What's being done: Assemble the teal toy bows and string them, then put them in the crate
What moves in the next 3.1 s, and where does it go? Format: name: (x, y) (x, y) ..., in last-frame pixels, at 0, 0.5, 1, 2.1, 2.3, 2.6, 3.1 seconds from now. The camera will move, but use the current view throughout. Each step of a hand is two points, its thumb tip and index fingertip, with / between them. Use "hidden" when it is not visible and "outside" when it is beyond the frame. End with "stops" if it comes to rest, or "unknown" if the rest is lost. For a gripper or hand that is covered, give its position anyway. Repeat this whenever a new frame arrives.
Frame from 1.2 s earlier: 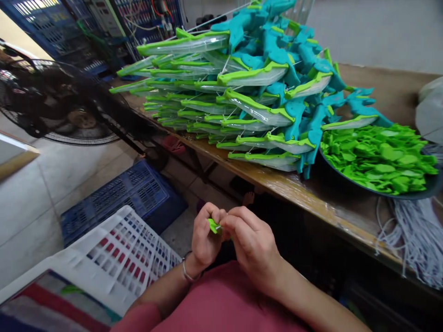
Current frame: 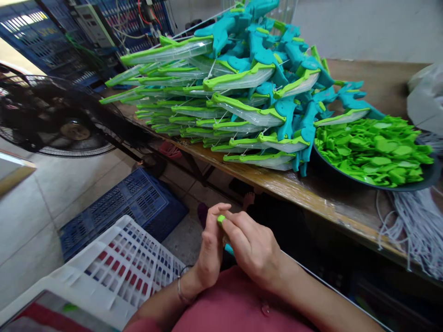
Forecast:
teal and green toy bow: (229, 248) (259, 267) (255, 265) (251, 261) stops
white bow string: (318, 280) (248, 216) (349, 276) (353, 285) (354, 284) (349, 277) (349, 284)
left hand: (203, 230)/(226, 211) (227, 213)/(231, 202) (236, 214)/(237, 219) (238, 213)/(238, 223) (237, 213)/(238, 224) (239, 213)/(237, 217) (237, 217)/(238, 225)
right hand: (227, 234)/(217, 226) (255, 212)/(250, 222) (247, 222)/(245, 228) (245, 224)/(238, 227) (244, 221)/(240, 224) (247, 213)/(246, 221) (246, 218)/(241, 221)

